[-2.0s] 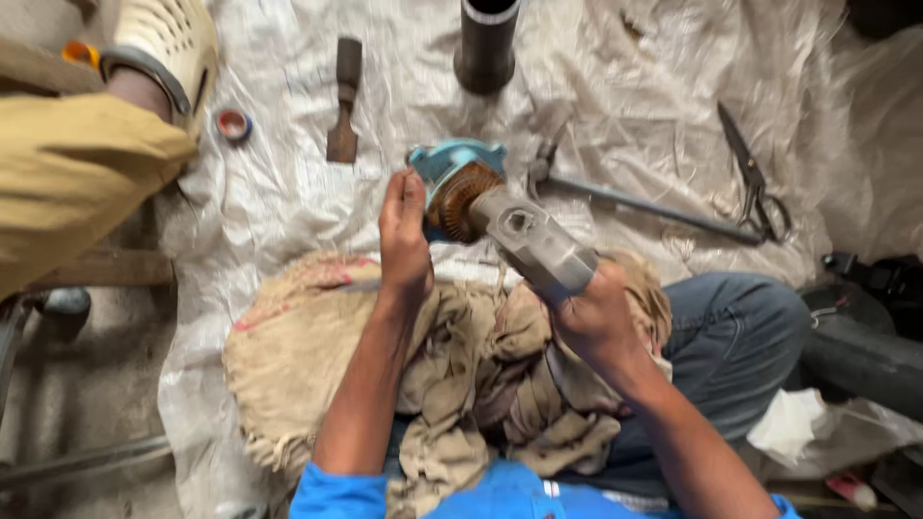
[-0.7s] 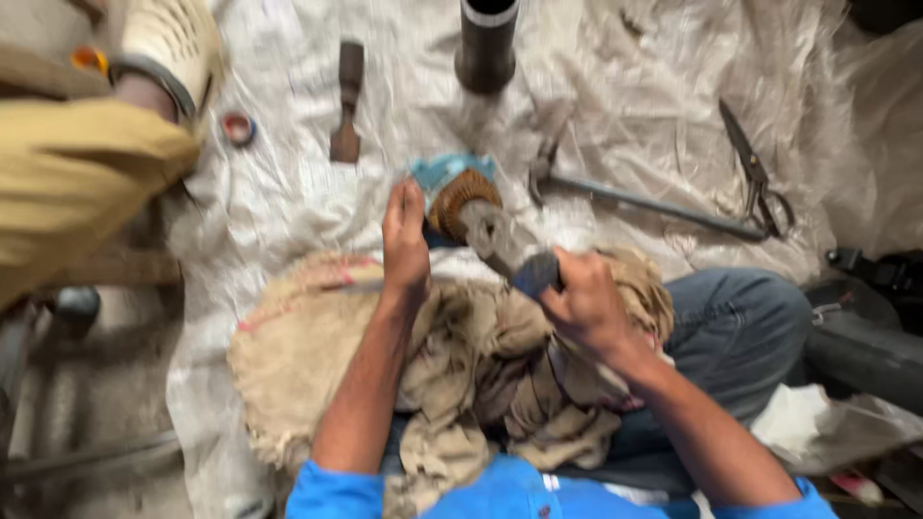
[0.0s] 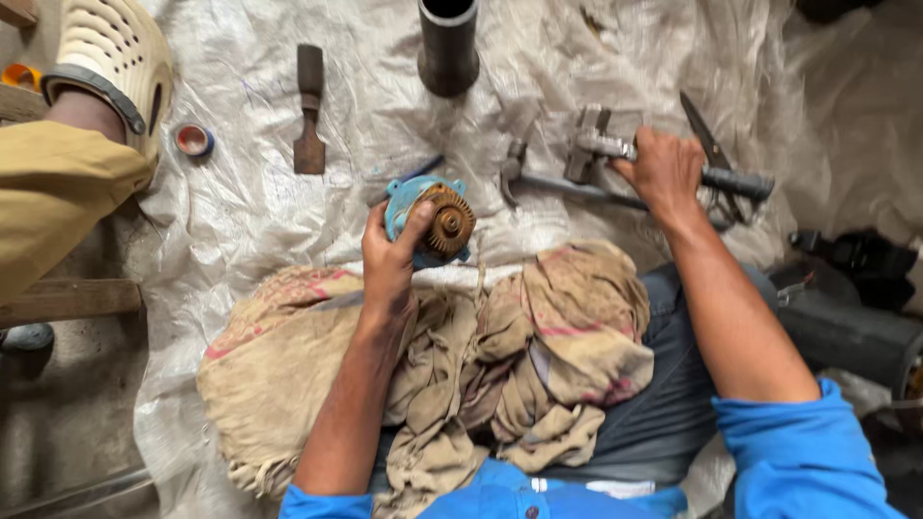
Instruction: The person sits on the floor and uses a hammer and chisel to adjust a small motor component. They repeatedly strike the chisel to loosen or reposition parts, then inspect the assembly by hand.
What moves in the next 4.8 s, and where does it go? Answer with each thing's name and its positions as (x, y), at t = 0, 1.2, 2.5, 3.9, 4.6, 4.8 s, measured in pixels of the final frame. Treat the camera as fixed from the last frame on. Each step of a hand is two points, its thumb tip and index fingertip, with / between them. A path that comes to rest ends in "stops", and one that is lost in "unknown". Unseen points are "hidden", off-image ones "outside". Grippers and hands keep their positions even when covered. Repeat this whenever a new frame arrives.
motor rotor with blue housing and gear: (430, 219) (451, 243) (456, 268) (457, 267) (456, 270) (467, 266)
small sledgehammer with black grip: (656, 159) (651, 190) stops
left hand: (425, 207)/(409, 192) (463, 239)/(444, 225) (470, 247)/(436, 224) (473, 241)/(442, 222) (472, 247)/(445, 226) (480, 254)/(453, 225)
right hand: (608, 163)/(639, 146) (494, 265)/(492, 251) (495, 275)/(493, 263) (490, 288)/(487, 239) (493, 293)/(487, 241) (506, 291)/(494, 241)

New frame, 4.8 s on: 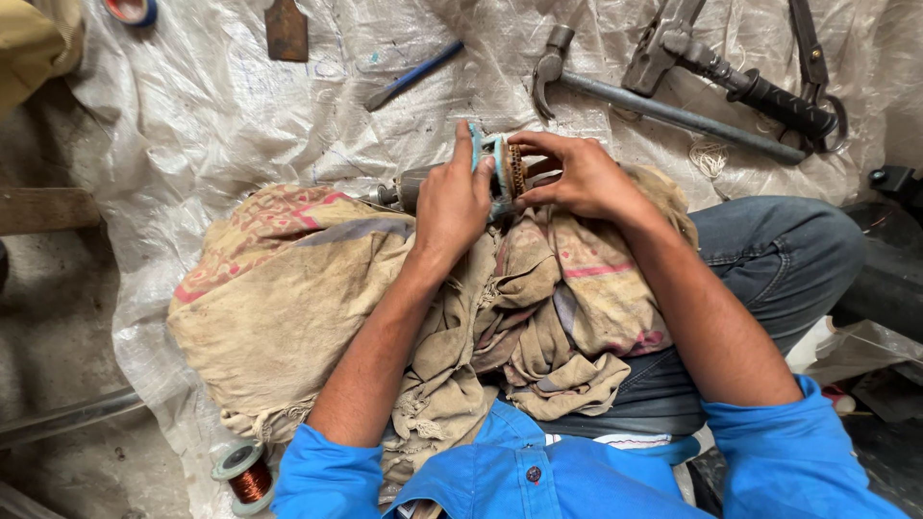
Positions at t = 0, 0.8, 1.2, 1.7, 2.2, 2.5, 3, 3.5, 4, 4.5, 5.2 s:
motor rotor with blue housing and gear: (476, 173) (484, 157) (427, 166) (429, 161) (476, 142) (513, 138) (526, 139) (506, 113) (446, 114) (454, 112) (454, 113)
thin blue chisel: (414, 75) (414, 75) (414, 75) (414, 75) (414, 75) (414, 75) (456, 57) (459, 45) (500, 70) (526, 68) (511, 65)
left hand: (493, 158)/(459, 117) (500, 175)/(465, 125) (505, 156)/(485, 103) (520, 155)/(509, 103) (509, 161)/(525, 110) (496, 168)/(479, 96) (446, 77)/(445, 63) (447, 57)/(446, 28) (508, 70)/(500, 41) (531, 78)/(524, 37) (520, 67)/(518, 40)
right hand: (523, 206)/(511, 140) (528, 206)/(515, 139) (529, 197)/(519, 137) (535, 195)/(521, 143) (531, 201)/(542, 143) (525, 177)/(535, 119) (517, 185)/(532, 118) (520, 180)/(531, 115) (517, 185)/(533, 123) (518, 185)/(529, 122) (516, 189)/(527, 119)

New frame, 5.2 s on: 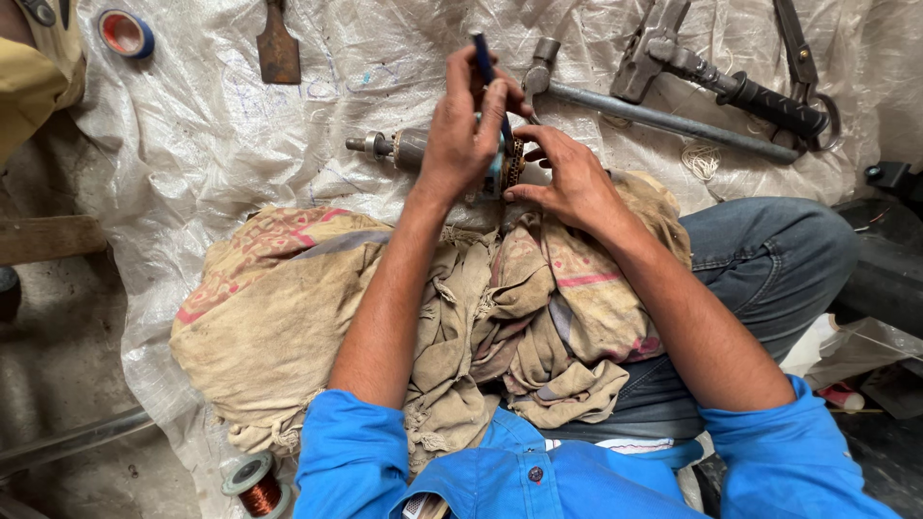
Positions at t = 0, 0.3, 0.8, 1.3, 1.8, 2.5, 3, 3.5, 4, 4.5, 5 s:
motor rotor with blue housing and gear: (415, 150) (415, 149) (446, 119) stops
small sledgehammer with black grip: (714, 79) (714, 79) (699, 72) (725, 63) outside outside outside outside (741, 9) (724, 108) (770, 74)
thin blue chisel: (492, 84) (492, 82) (475, 73) (483, 80) (520, 85) (522, 108) (530, 112) (549, 118) (560, 133) (579, 152) (514, 165)
left hand: (502, 84)/(500, 58) (499, 81)/(503, 64) (489, 87)/(491, 83) (502, 92)/(503, 88) (529, 109)/(526, 103) (538, 130)/(529, 125) (543, 140)/(530, 130) (549, 148)/(536, 142) (552, 165)/(539, 155) (571, 177)/(552, 166) (527, 187)/(515, 177)
right hand: (506, 201)/(514, 132) (507, 200)/(517, 131) (632, 77)/(660, 30) (689, 75)/(722, 60) (662, 39)/(705, 54) (641, 33)/(716, 37) outside/(733, 28) (701, 16)/(756, 57) (733, 53)/(782, 108) (715, 129)/(754, 174) (754, 106)/(773, 148)

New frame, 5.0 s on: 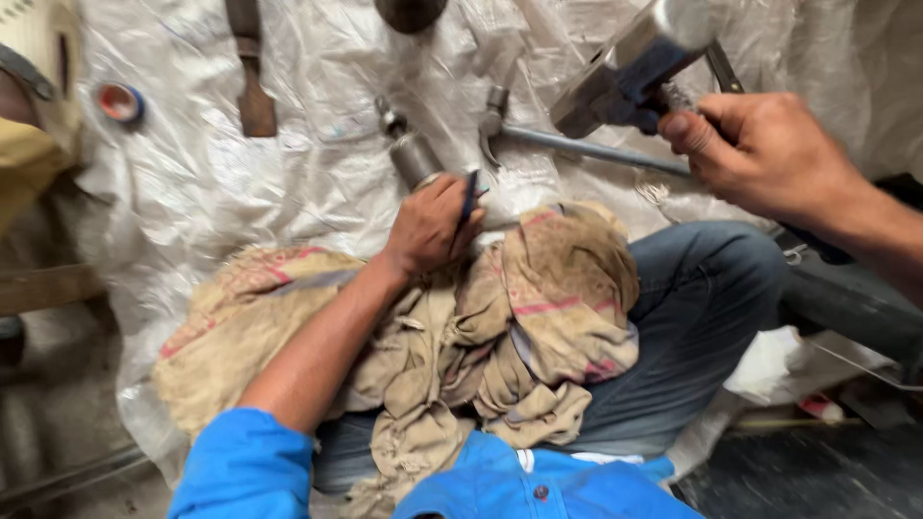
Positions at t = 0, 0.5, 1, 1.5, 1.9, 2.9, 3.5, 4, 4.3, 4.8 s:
small sledgehammer with black grip: (678, 104) (552, 164) (528, 150) (540, 189) (592, 97) (606, 72) stops
thin blue chisel: (469, 200) (436, 222) (449, 206) (456, 199) (461, 193) (439, 189) (417, 219) (423, 221) (425, 219) (419, 213)
claw hammer with long metal handle: (591, 150) (591, 150) (591, 150) (591, 150) (591, 150) (597, 125) (595, 72) (557, 211) (572, 206) (587, 194)
left hand: (486, 219)/(475, 211) (454, 237)/(444, 217) (462, 224)/(446, 204) (462, 229)/(447, 213) (465, 218)/(451, 205) (455, 214)/(450, 197) (412, 249)/(412, 230) (424, 243)/(421, 231) (429, 242)/(422, 227) (432, 244)/(428, 228)
right hand: (662, 131)/(691, 165) (544, 186)/(598, 191) (527, 171)/(590, 177) (545, 216)/(593, 202) (564, 123)/(623, 118) (572, 141)/(585, 127) (600, 115)/(617, 127) (552, 231)/(591, 227) (569, 229)/(618, 233) (566, 244)/(613, 253)

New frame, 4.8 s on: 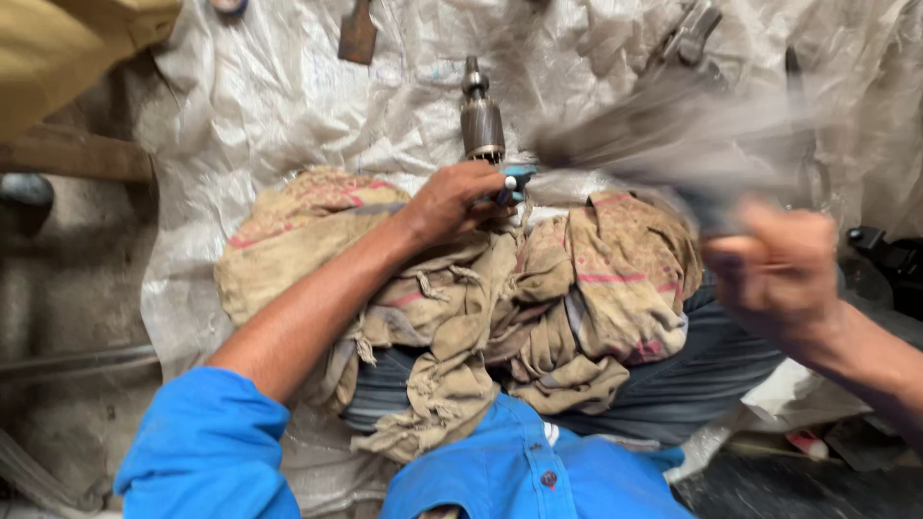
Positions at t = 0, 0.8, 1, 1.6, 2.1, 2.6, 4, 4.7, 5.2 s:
thin blue chisel: (505, 189) (504, 197) (507, 207) (507, 194) (514, 205) (508, 191) (518, 215) (511, 201) (516, 205)
claw hammer with long metal handle: (699, 195) (713, 163) (670, 201) (696, 145) (650, 181) (675, 159) (667, 221) (684, 219) (675, 217)
right hand: (679, 231)/(709, 255) (692, 216)/(731, 234) (665, 227)/(722, 245) (696, 206)/(732, 235) (665, 204)/(709, 226) (689, 204)/(740, 232) (690, 235)/(729, 255) (690, 239)/(709, 252) (672, 233)/(728, 257)

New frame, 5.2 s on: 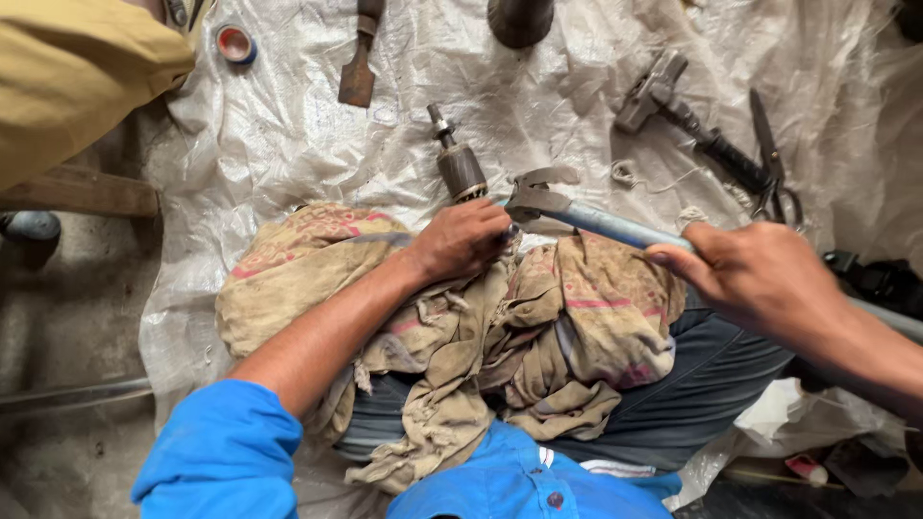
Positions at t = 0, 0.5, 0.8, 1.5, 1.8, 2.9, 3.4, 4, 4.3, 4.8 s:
thin blue chisel: (511, 231) (505, 215) (510, 226) (510, 226) (506, 211) (515, 233) (512, 226) (504, 211) (505, 212) (437, 137)
claw hammer with long metal handle: (656, 241) (683, 192) (662, 226) (652, 236) (702, 196) (726, 186) (760, 235) (670, 194) (679, 204) (647, 203)
left hand: (503, 238)/(505, 229) (504, 239)/(498, 227) (502, 238)/(497, 225) (506, 236)/(499, 227) (507, 238)/(498, 228) (504, 249)/(506, 236) (503, 248)/(506, 233) (512, 235)/(494, 222) (514, 233)/(495, 223) (465, 146)/(459, 163)
right hand: (658, 256)/(711, 278) (695, 235)/(721, 266) (676, 245)/(709, 270) (667, 243)/(706, 266) (685, 232)/(702, 254) (715, 253)/(738, 275) (709, 255)/(726, 285) (626, 194)/(672, 202) (622, 203)/(657, 192) (578, 224)/(583, 198)

